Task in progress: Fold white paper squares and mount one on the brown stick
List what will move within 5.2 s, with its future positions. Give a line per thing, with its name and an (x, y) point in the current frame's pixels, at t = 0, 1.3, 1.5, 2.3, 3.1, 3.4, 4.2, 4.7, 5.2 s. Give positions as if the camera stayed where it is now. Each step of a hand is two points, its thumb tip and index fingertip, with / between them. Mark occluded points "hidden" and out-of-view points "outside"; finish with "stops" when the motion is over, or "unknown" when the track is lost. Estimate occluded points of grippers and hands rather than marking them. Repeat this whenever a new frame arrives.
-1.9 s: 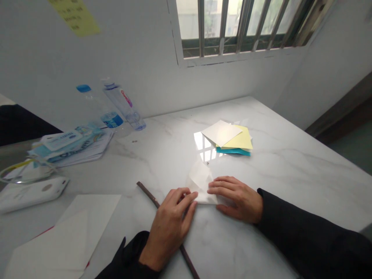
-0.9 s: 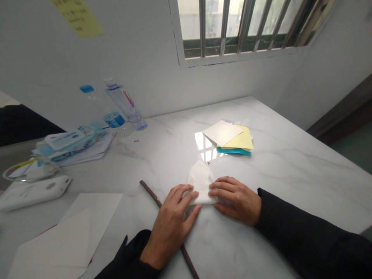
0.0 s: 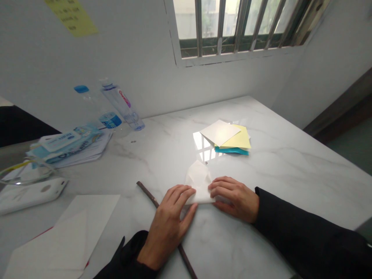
folded white paper square: (199, 184) (200, 184) (199, 183) (199, 184) (199, 183) (199, 183) (203, 188) (201, 197) (202, 200)
left hand: (195, 204)/(197, 192) (195, 203)/(199, 195) (195, 204)/(199, 193) (194, 204)/(199, 191) (194, 203)/(199, 195) (194, 204)/(200, 194) (194, 206)/(198, 198) (194, 208)/(196, 204) (197, 209)/(195, 204)
right hand: (215, 201)/(212, 200) (214, 203)/(208, 200) (214, 206)/(205, 194) (213, 206)/(203, 192) (213, 206)/(202, 196) (212, 206)/(201, 196) (206, 226)/(197, 207) (218, 195)/(211, 185) (207, 186)/(198, 181)

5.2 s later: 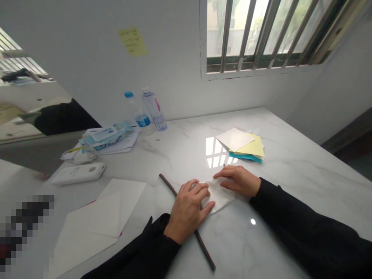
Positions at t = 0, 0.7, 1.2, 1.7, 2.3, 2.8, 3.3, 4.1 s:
folded white paper square: (217, 195) (221, 202) (216, 202) (212, 201) (211, 201) (211, 195) (213, 193) (213, 198)
left hand: (212, 203)/(210, 198) (210, 201)/(216, 201) (205, 196)/(211, 197) (191, 206)/(212, 193) (194, 209)/(213, 191) (204, 219)/(214, 192) (205, 211)/(214, 191) (209, 225)/(214, 192)
right hand: (221, 183)/(214, 178) (224, 203)/(217, 197) (230, 194)/(216, 195) (225, 203)/(216, 201) (224, 208)/(219, 207) (219, 205)/(216, 204) (223, 203)/(215, 194) (225, 203)/(223, 204)

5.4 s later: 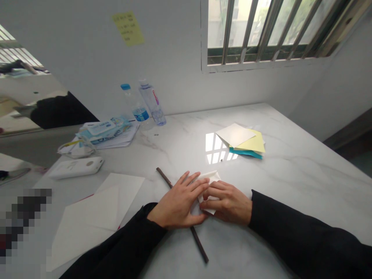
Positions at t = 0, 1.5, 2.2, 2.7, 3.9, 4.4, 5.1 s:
left hand: (205, 216)/(214, 188) (197, 204)/(213, 188) (194, 205)/(212, 188) (200, 208)/(213, 188) (204, 204)/(212, 188) (205, 202)/(213, 188) (202, 202)/(213, 187)
right hand: (205, 209)/(202, 209) (209, 204)/(202, 205) (224, 197)/(214, 187) (226, 190)/(220, 191) (224, 193)/(217, 188) (211, 203)/(206, 201) (208, 202)/(206, 203)

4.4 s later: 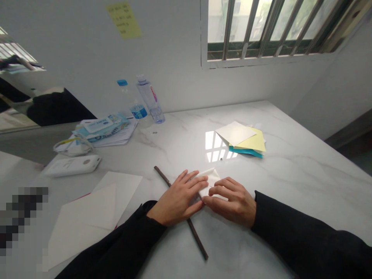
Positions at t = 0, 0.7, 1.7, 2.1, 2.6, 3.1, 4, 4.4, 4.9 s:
left hand: (204, 201)/(212, 187) (200, 202)/(211, 187) (203, 211)/(212, 187) (204, 205)/(212, 186) (203, 205)/(211, 186) (203, 204)/(210, 187) (203, 205)/(212, 187) (202, 204)/(212, 187) (202, 209)/(213, 186)
right hand: (209, 203)/(204, 201) (206, 202)/(205, 203) (207, 202)/(205, 204) (212, 202)/(207, 197) (226, 196)/(220, 188) (228, 194)/(225, 194) (223, 197)/(217, 198) (218, 197)/(218, 198) (212, 205)/(204, 204)

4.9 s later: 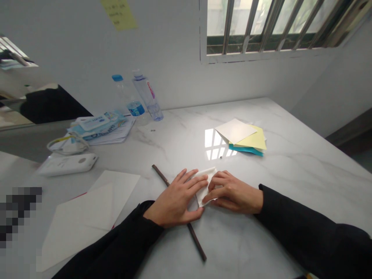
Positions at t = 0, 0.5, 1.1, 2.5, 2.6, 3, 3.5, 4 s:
left hand: (202, 208)/(212, 185) (202, 207)/(213, 184) (202, 204)/(210, 186) (204, 200)/(211, 185) (204, 201)/(211, 185) (203, 200)/(211, 186) (203, 199)/(211, 185) (200, 194)/(211, 185)
right hand: (211, 204)/(203, 204) (205, 202)/(203, 202) (216, 193)/(217, 195) (219, 191)/(211, 184) (219, 196)/(212, 186) (227, 192)/(221, 191) (220, 193)/(217, 190) (223, 194)/(223, 194)

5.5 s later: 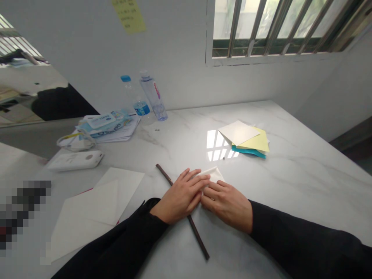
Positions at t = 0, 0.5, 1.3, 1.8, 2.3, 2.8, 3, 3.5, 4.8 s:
left hand: (201, 193)/(214, 183) (201, 193)/(213, 185) (205, 200)/(214, 183) (205, 199)/(214, 184) (207, 203)/(215, 184) (207, 200)/(214, 184) (207, 200)/(214, 184) (206, 199)/(215, 183) (205, 194)/(215, 188)
right hand: (203, 203)/(205, 203) (214, 196)/(208, 196) (215, 198)/(210, 184) (226, 192)/(227, 192) (225, 188)/(230, 191) (226, 187)/(231, 190) (226, 187)/(231, 190) (226, 186)/(230, 189) (230, 189)/(227, 190)

